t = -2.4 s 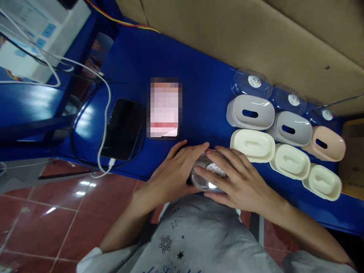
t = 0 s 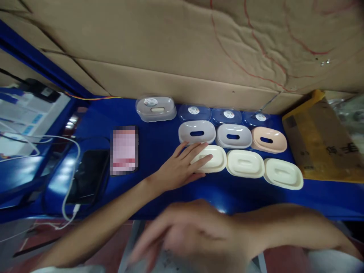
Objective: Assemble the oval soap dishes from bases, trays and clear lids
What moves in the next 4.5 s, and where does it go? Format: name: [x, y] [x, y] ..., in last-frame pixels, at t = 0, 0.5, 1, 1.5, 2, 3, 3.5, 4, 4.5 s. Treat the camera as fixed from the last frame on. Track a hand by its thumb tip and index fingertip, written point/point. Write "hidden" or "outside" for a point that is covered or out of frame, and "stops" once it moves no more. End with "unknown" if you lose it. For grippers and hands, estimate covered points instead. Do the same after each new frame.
cream oval base: [209, 159] [207, 160] [209, 159] [203, 167] [197, 159] [196, 155] [196, 157] [195, 157] hidden
gray slotted tray: [197, 133] [197, 133] [197, 133] [194, 134] [207, 136] [196, 156] [195, 158] [194, 157] [196, 163]
clear oval lid with sticker: [195, 113] [195, 113] [195, 113] [195, 113] [195, 113] [195, 113] [191, 113] [201, 127] [197, 161]
left hand: [203, 172]/[211, 157] [198, 168]/[208, 158] [199, 174]/[207, 160] [194, 184]/[202, 165] [186, 171]/[185, 140] [189, 171]/[191, 143] [187, 174]/[191, 144] [188, 175]/[184, 132] [191, 178]/[188, 137]

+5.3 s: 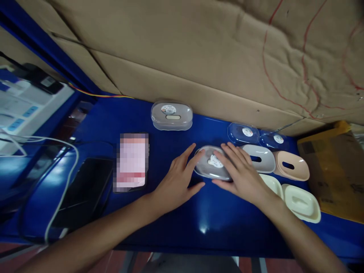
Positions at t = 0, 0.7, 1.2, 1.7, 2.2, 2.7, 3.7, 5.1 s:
gray slotted tray: [214, 165] [206, 124] [209, 124] stops
clear oval lid with sticker: [214, 162] [206, 122] [210, 121] stops
cream oval base: [271, 187] [271, 187] [265, 188] [223, 191] [220, 192] [217, 197] [220, 191] [220, 189]
gray slotted tray: [259, 159] [259, 159] [259, 159] [259, 159] [244, 166] [233, 181] [222, 192] [221, 191]
clear oval lid with sticker: [243, 134] [243, 134] [243, 134] [243, 134] [243, 134] [243, 134] [243, 134] [244, 157]
left hand: [201, 180]/[204, 151] [198, 180]/[208, 161] [198, 180]/[210, 165] [206, 207]/[218, 180] [204, 205]/[216, 178] [203, 206]/[211, 159] [201, 206]/[219, 173] [202, 210]/[216, 165]
right hand: [213, 178]/[213, 152] [207, 135]/[203, 119] [270, 186]/[263, 173] [218, 226]/[207, 204] [244, 179]/[247, 154] [242, 200]/[242, 174] [231, 213]/[224, 178] [243, 172]/[252, 156]

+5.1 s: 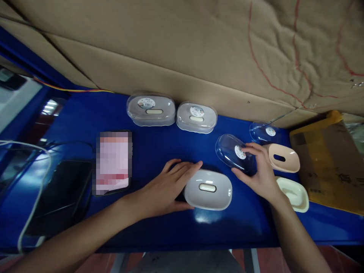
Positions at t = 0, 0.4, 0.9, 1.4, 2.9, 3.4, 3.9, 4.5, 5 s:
gray slotted tray: [208, 190] [207, 189] [207, 191] [207, 189] [233, 127] stops
clear oval lid with sticker: [234, 152] [209, 189] [207, 189] [208, 188] [234, 125] stops
cream oval base: [294, 194] [294, 194] [294, 194] [294, 194] [287, 192] [210, 192] [211, 185] [211, 179] [212, 179]
peach slotted tray: [283, 158] [283, 158] [283, 158] [283, 158] [283, 158] [283, 158] [279, 157] [248, 169] [212, 181]
left hand: [192, 208]/[204, 162] [194, 206]/[198, 157] [195, 211]/[207, 166] [198, 212]/[205, 165] [195, 195]/[207, 174] [197, 208]/[209, 176] [194, 203]/[203, 182] [191, 190]/[202, 164] [193, 194]/[204, 164]
right hand: [234, 168]/[242, 151] [216, 209]/[214, 187] [212, 208]/[210, 185] [211, 207]/[209, 185] [286, 200]/[290, 183] [205, 207]/[205, 180] [274, 173]/[281, 153] [245, 184]/[252, 157] [214, 196]/[210, 169]

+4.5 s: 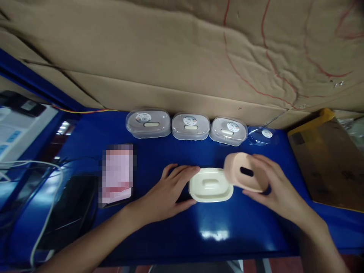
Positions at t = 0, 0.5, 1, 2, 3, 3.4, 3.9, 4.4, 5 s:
peach slotted tray: [246, 172] [212, 187] [211, 191] [212, 190] [211, 190] [212, 190] [231, 175] [264, 142] [263, 137]
clear oval lid with sticker: [262, 136] [262, 136] [262, 136] [261, 147] [213, 189] [213, 189] [232, 173] [266, 141] [265, 135]
left hand: [192, 198]/[200, 170] [194, 202]/[202, 170] [195, 203]/[203, 173] [194, 203]/[205, 181] [197, 204]/[202, 168] [196, 203]/[202, 169] [196, 198]/[203, 172] [194, 197]/[204, 175] [154, 129]/[146, 102]
right hand: [246, 187]/[248, 160] [215, 203]/[208, 175] [214, 207]/[207, 177] [260, 156]/[262, 143] [215, 209]/[211, 184] [216, 209]/[211, 183] [235, 191]/[233, 169] [266, 154]/[270, 137] [260, 153]/[277, 133]

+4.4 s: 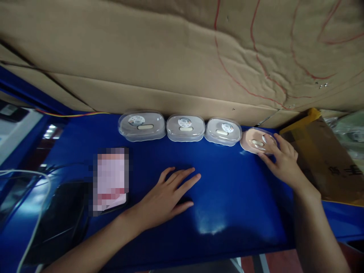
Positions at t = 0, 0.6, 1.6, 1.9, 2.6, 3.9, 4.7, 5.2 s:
clear oval lid with sticker: [142, 125] [146, 124] [209, 181] [213, 190] [216, 196] [221, 162] [225, 156] [225, 156]
gray slotted tray: [143, 127] [147, 128] [209, 183] [212, 193] [215, 201] [219, 203] [214, 196] [209, 189]
cream oval base: hidden hidden hidden hidden hidden [218, 198] [220, 206] [220, 206]
left hand: [191, 198]/[201, 177] [148, 132]/[139, 104] [204, 195]/[210, 167] [210, 206]/[214, 176] [208, 216]/[208, 173] [212, 238]/[214, 182] [209, 224]/[211, 179] [205, 214]/[206, 168]
right hand: [260, 153]/[263, 136] [254, 153]/[270, 133] [221, 212]/[221, 175] [219, 219]/[214, 179] [223, 217]/[218, 191] [238, 180]/[231, 165] [234, 186]/[220, 174] [234, 182]/[227, 167]

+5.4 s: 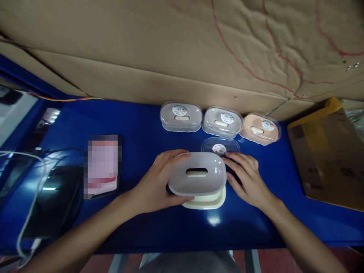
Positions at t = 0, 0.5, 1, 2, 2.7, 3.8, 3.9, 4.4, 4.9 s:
clear oval lid with sticker: [221, 148] [221, 148] [222, 153] [204, 151] [199, 156] [199, 156] [199, 156] [199, 156] [184, 162]
gray slotted tray: [197, 174] [190, 160] [186, 154] [201, 182] [199, 173] [202, 177] [205, 174] [164, 154] [150, 157]
cream oval base: [205, 200] [205, 200] [205, 200] [205, 200] [205, 200] [138, 197] [136, 203] [134, 212] [128, 211]
left hand: [192, 196]/[193, 156] [188, 183]/[181, 145] [186, 175]/[177, 141] [193, 205]/[195, 160] [191, 191]/[197, 163] [142, 175]/[143, 154] [147, 178]/[147, 157] [154, 212]/[164, 201] [150, 213]/[158, 201]
right hand: [227, 174]/[222, 159] [219, 180]/[217, 159] [217, 185]/[210, 168] [229, 169]/[218, 156] [219, 199]/[220, 157] [217, 193]/[214, 170] [218, 192]/[218, 167] [176, 170]/[171, 148] [198, 167]/[193, 140]

